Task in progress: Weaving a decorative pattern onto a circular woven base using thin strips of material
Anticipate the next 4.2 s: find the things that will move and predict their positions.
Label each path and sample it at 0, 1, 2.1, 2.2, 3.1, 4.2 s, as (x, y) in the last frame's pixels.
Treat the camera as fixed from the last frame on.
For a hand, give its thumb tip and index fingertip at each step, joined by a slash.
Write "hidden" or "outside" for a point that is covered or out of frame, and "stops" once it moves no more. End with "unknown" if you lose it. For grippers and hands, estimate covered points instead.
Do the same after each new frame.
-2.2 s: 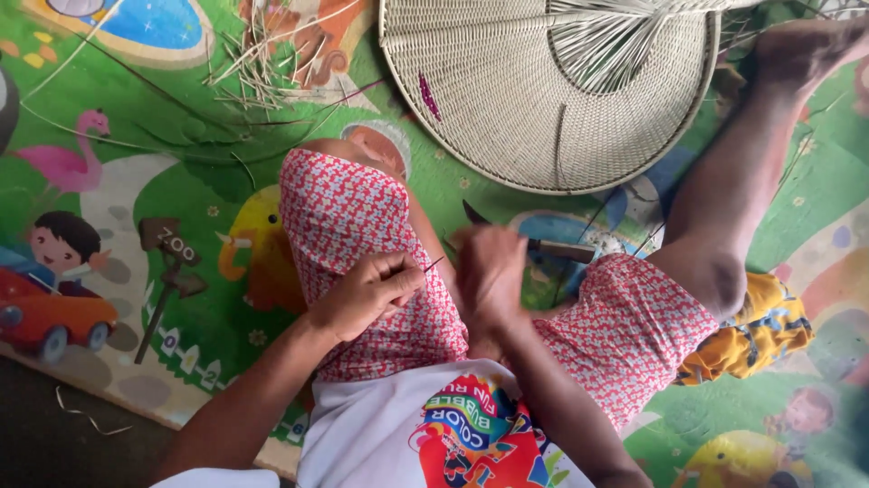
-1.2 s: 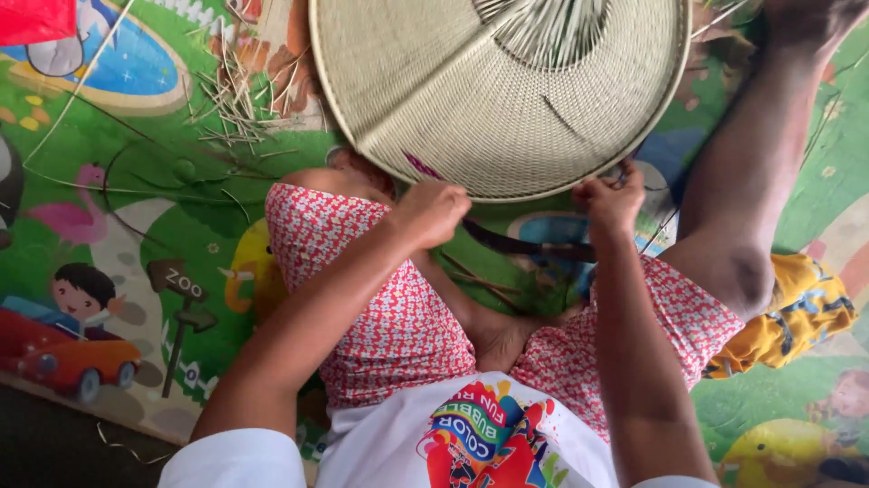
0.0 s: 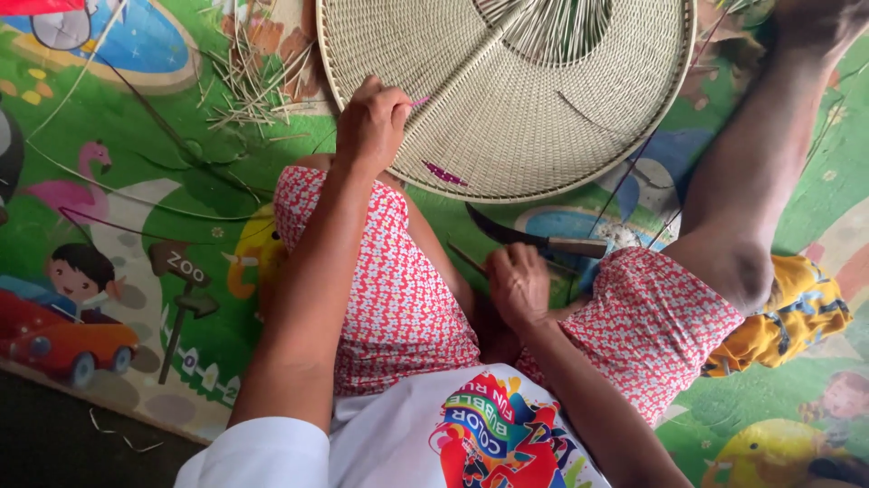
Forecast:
long thin purple strip: (190, 233) (186, 204) (192, 201) (193, 203) (199, 197) (203, 198)
pointed bamboo pick: (478, 267) (479, 189) (477, 181) (476, 183) (482, 182) (490, 191)
left hand: (404, 102)/(401, 110) (412, 138)/(407, 152) (418, 137)/(411, 147) (415, 135)/(408, 141) (419, 148)/(416, 146) (427, 145)/(419, 147)
right hand: (492, 264)/(498, 259) (494, 203)/(477, 189) (490, 193)/(474, 180) (492, 196)/(475, 180) (499, 200)/(484, 181) (509, 210)/(498, 194)

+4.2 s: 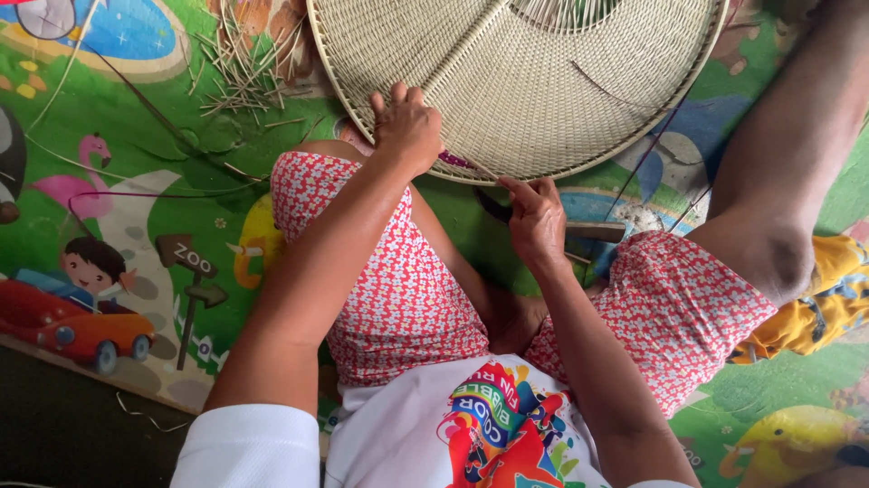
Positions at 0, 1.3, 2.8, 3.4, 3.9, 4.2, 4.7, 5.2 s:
long thin purple strip: (204, 197) (197, 200) (217, 173) (214, 171) (218, 169) stops
pointed bamboo pick: (496, 178) (518, 136) (488, 196) (490, 177) (497, 181) (499, 186) stops
left hand: (429, 131)/(421, 133) (410, 110)/(408, 119) (439, 140)/(436, 147) (438, 143)/(437, 146) (443, 142)/(440, 151) (448, 146)/(441, 150) (446, 145)/(430, 141) (439, 143)/(428, 144)
right hand: (516, 197)/(504, 180) (510, 168)/(513, 174) (498, 207)/(505, 211) (500, 185)/(515, 193) (507, 192)/(516, 197) (509, 198)/(519, 203) (513, 200)/(521, 204) (516, 200)/(523, 204)

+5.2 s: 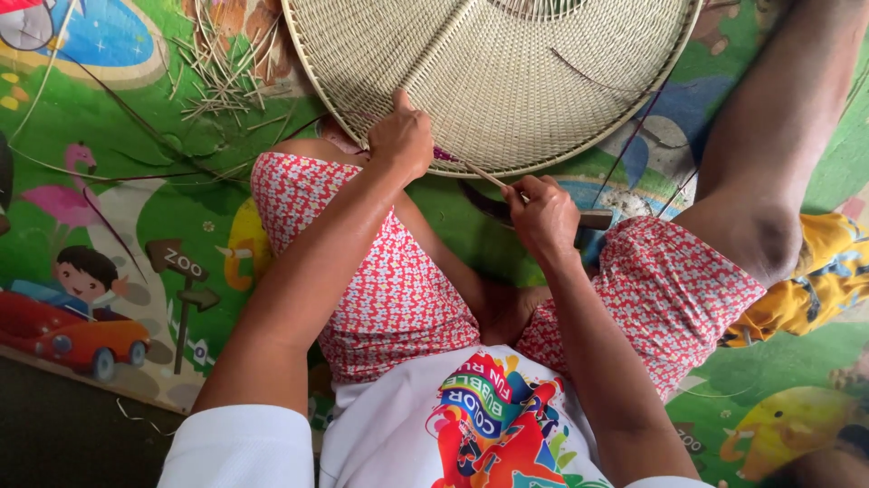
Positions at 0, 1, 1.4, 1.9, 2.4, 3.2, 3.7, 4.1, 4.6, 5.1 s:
pointed bamboo pick: (494, 180) (495, 180) (495, 180) (496, 179) (496, 178) (485, 174) (489, 171) (474, 124) (455, 114) (478, 134)
right hand: (505, 192)/(514, 196) (506, 190)/(517, 194) (508, 190)/(519, 194) (508, 188)/(519, 193) (508, 187)/(514, 194) (496, 183)/(502, 189) (486, 177)/(492, 179) (463, 164)/(460, 160) (463, 146)/(469, 160) (492, 163)/(505, 166)

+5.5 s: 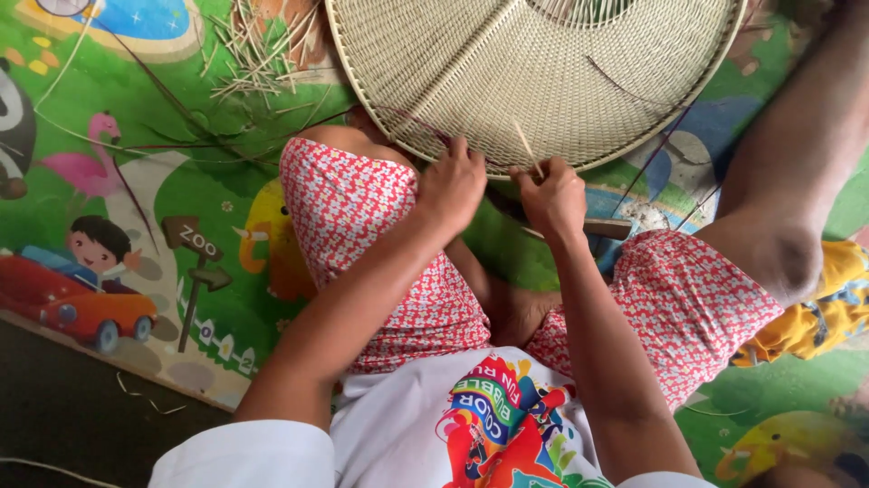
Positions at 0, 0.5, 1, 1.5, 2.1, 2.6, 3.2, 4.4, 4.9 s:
long thin purple strip: (251, 141) (271, 154) (333, 121) (373, 125) (524, 175) (607, 210) (673, 234) (702, 247) (704, 246)
pointed bamboo pick: (530, 152) (475, 150) (536, 160) (617, 173) (668, 161) (792, 186) hidden (538, 158) (542, 155)
left hand: (470, 162)/(467, 159) (472, 213)/(466, 185) (472, 214)/(465, 181) (473, 227)/(465, 191) (476, 218)/(471, 189) (482, 224)/(468, 195) (483, 217)/(473, 207) (486, 214)/(475, 207) (488, 212)/(475, 203)
right hand: (514, 176)/(537, 175) (489, 173)/(499, 169) (629, 202)/(673, 222) (598, 179)/(601, 167) (594, 193)/(609, 199) (784, 251)/(805, 241) (505, 182)/(517, 183) (534, 193)/(541, 191) (540, 194)/(545, 192)

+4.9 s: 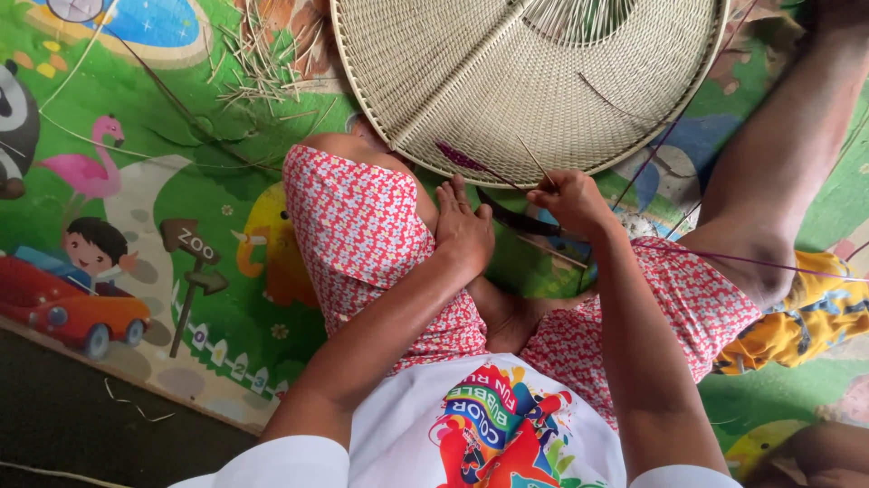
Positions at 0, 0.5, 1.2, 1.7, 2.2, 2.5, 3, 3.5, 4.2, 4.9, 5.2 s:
round woven straw fan: (528, 22) (528, 22) (528, 22) (528, 22) (528, 22) (533, 20) outside outside (537, 6) stops
long thin purple strip: (688, 252) (690, 250) (691, 250) (693, 251) (694, 249) (652, 224) (740, 178) (707, 202) (667, 188) (701, 195) (740, 191)
pointed bamboo pick: (538, 164) (544, 161) (546, 160) (547, 161) (646, 125) (711, 102) (712, 91) (607, 158) (502, 265) stops
curved knife with wooden handle: (549, 229) (549, 229) (549, 229) (549, 229) (549, 229) (549, 229) (549, 229) (549, 229) (544, 219) (558, 188) (554, 85)
left hand: (486, 216)/(472, 208) (486, 216)/(473, 210) (485, 218)/(473, 212) (485, 218)/(473, 213) (489, 220)/(472, 203) (380, 78)/(364, 67) (354, 56)/(351, 61) outside (370, 100)/(371, 98) (431, 141)/(427, 154) (458, 176)/(457, 187)
right hand: (535, 200)/(539, 199) (537, 202)/(544, 203) (541, 200)/(544, 203) (544, 200)/(545, 204) (549, 195)/(554, 194) (662, 135)/(681, 137) (658, 131)/(666, 133) (597, 183)/(607, 197) (540, 232)/(541, 208) (555, 203)/(555, 209) (493, 89)/(493, 86)

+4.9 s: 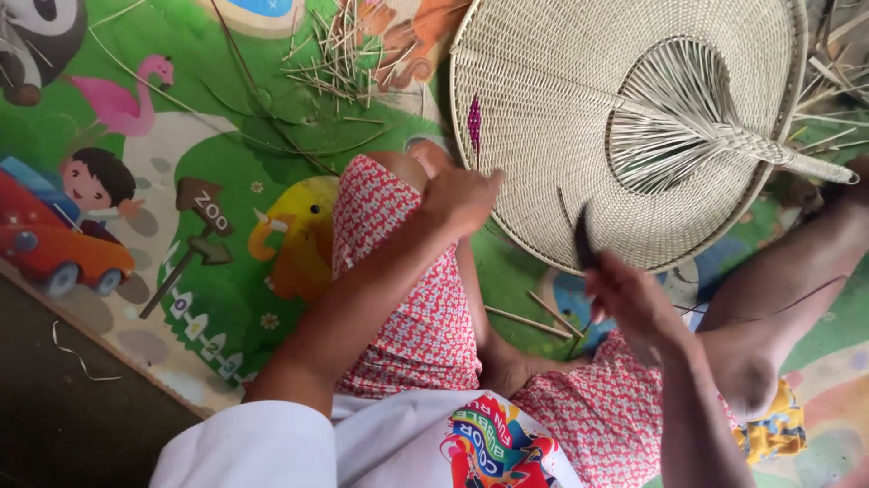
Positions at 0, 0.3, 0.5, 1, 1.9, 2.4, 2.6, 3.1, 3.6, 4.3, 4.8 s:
long thin purple strip: (699, 312) (724, 316) (728, 318) (606, 265) (607, 262) (606, 262) (604, 261) (606, 261) (607, 260) (598, 257) (586, 251)
curved knife with wooden handle: (595, 268) (625, 180) (600, 149) (587, 124) (584, 129) (583, 133) (585, 132) (584, 131) (586, 129) (577, 137) (570, 134)
left hand: (490, 183)/(477, 192) (494, 221)/(485, 230) (491, 219)/(486, 232) (502, 221)/(499, 229) (482, 226)/(486, 212) (496, 216)/(492, 218) (495, 215)/(492, 219) (497, 213)/(492, 216) (488, 225)/(489, 211) (498, 214)/(493, 216) (496, 214)/(493, 216)
right hand: (587, 280)/(586, 286) (569, 162)/(567, 157) (526, 137)/(545, 148) (505, 120)/(537, 120) (522, 94)/(538, 76) (515, 89)/(539, 84) (516, 91)/(541, 84) (516, 90)/(540, 82) (521, 96)/(539, 76) (505, 131)/(529, 139) (506, 136)/(529, 142)

